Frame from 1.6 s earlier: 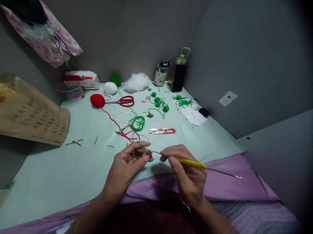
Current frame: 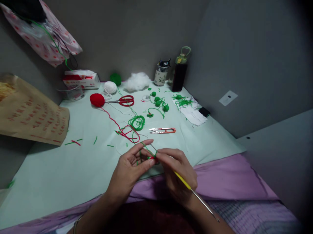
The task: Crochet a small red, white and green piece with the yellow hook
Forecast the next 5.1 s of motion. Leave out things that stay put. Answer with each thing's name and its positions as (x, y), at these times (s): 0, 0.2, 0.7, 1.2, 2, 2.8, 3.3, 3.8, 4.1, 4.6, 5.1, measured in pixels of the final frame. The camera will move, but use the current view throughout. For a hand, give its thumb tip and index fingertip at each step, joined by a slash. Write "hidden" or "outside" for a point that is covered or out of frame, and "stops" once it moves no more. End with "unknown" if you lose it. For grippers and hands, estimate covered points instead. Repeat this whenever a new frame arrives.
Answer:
yellow-handled crochet hook: (183, 181) (188, 178) (175, 187) (182, 156) (188, 151) (165, 181) (176, 152) (175, 149) (171, 140) (178, 155) (168, 179)
small red, white and green crochet piece: (155, 159) (155, 160) (154, 158) (152, 157) (145, 157) (148, 163) (147, 163) (151, 159) (158, 154) (147, 152) hidden
green working yarn: (143, 144) (143, 143) (145, 145) (142, 143) (140, 142) (142, 143) (135, 141) (131, 141) (129, 145) (139, 142) (136, 142)
left hand: (157, 157)/(153, 139) (156, 159)/(150, 134) (155, 157)/(148, 134) (154, 155)/(150, 135) (151, 150)/(150, 136) (151, 151)/(148, 135) (152, 151)/(144, 131) (148, 148)/(140, 130) (118, 130)/(130, 134) (147, 147)/(150, 138) (146, 149)/(143, 134)
right hand: (163, 161)/(156, 155) (163, 164)/(156, 159) (160, 166)/(152, 158) (162, 154)/(155, 153) (167, 151)/(160, 151) (156, 157)/(145, 153) (155, 151)/(148, 150) (157, 149)/(152, 148) (162, 142)/(158, 145) (157, 151)/(150, 149) (150, 160)/(140, 154)

